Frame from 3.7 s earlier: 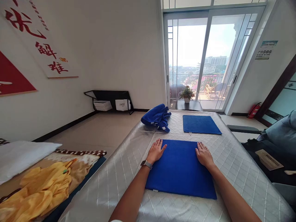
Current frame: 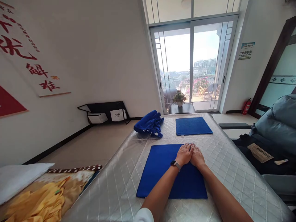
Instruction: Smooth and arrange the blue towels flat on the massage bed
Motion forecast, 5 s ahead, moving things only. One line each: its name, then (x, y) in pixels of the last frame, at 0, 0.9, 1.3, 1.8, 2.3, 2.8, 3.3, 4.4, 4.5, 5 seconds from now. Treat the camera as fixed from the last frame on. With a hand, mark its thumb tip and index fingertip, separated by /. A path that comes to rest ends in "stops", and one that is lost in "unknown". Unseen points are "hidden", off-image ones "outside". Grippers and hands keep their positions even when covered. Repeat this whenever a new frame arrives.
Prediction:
left hand: (192, 150)/(191, 145) (159, 150)/(155, 146) (158, 150)/(155, 145) (158, 150)/(155, 146) (158, 150)/(155, 146) (158, 151)/(155, 145) (158, 150)/(155, 145) (184, 159)/(181, 151) (178, 159)/(175, 151) (157, 157)/(153, 151)

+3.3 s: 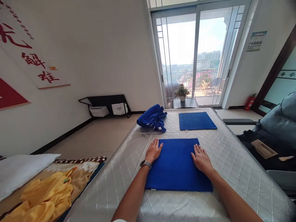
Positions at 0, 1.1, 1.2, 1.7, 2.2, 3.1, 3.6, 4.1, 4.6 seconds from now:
left hand: (162, 145)/(158, 139) (189, 154)/(186, 145) (183, 153)/(180, 145) (161, 151)/(157, 145) (161, 151)/(156, 145) (174, 150)/(173, 143) (194, 160)/(191, 150) (160, 154)/(156, 146) (161, 154)/(156, 147)

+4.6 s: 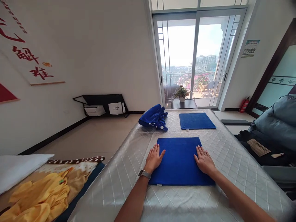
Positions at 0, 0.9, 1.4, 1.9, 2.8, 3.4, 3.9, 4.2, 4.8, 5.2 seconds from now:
left hand: (165, 152)/(159, 145) (164, 151)/(158, 145) (207, 167)/(205, 154) (190, 161)/(185, 151) (163, 164)/(158, 154) (164, 163)/(158, 153) (206, 171)/(202, 158) (188, 170)/(184, 157) (170, 172)/(165, 159) (170, 172)/(165, 159)
right hand: (195, 156)/(197, 148) (195, 160)/(198, 152) (199, 163)/(198, 153) (196, 161)/(198, 152) (198, 164)/(199, 155) (198, 170)/(200, 159) (201, 172)/(200, 161) (199, 171)/(200, 160) (199, 171)/(201, 160) (198, 177)/(202, 165)

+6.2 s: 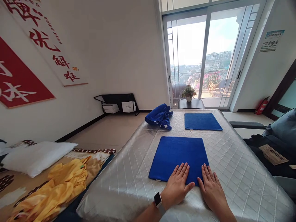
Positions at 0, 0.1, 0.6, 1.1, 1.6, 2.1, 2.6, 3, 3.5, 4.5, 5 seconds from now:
left hand: (192, 185)/(190, 167) (182, 181)/(180, 164) (162, 174)/(157, 160) (161, 174)/(156, 160) (161, 173)/(155, 160) (203, 167)/(200, 154) (173, 154)/(170, 146) (164, 153)/(161, 145) (164, 153)/(161, 145) (200, 163)/(199, 150) (194, 152)/(191, 143)
right hand: (199, 180)/(202, 167) (198, 179)/(201, 167) (198, 179)/(201, 167) (196, 170)/(198, 160) (195, 160)/(198, 151) (198, 162)/(196, 153) (196, 159)/(198, 151) (196, 159)/(199, 151) (195, 150)/(197, 143) stops

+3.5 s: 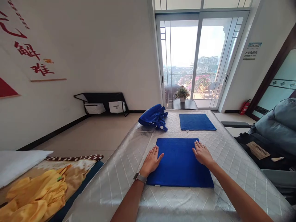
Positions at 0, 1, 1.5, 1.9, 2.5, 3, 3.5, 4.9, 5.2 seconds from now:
left hand: (163, 155)/(158, 147) (201, 163)/(199, 151) (193, 152)/(189, 144) (168, 147)/(162, 141) (165, 147)/(159, 141) (165, 147)/(160, 141) (174, 146)/(170, 142) (165, 143)/(161, 139) (166, 143)/(161, 138)

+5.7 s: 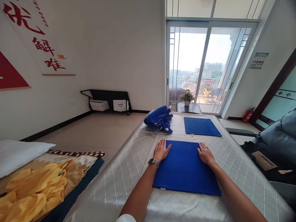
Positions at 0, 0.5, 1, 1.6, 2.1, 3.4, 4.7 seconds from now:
left hand: (171, 145)/(166, 140) (171, 146)/(166, 140) (171, 146)/(165, 140) (205, 158)/(201, 150) (179, 150)/(174, 144) (173, 149)/(168, 143) (201, 151)/(197, 145)
right hand: (198, 149)/(199, 143) (198, 154)/(200, 148) (198, 154)/(201, 148) (200, 156)/(200, 149) unknown

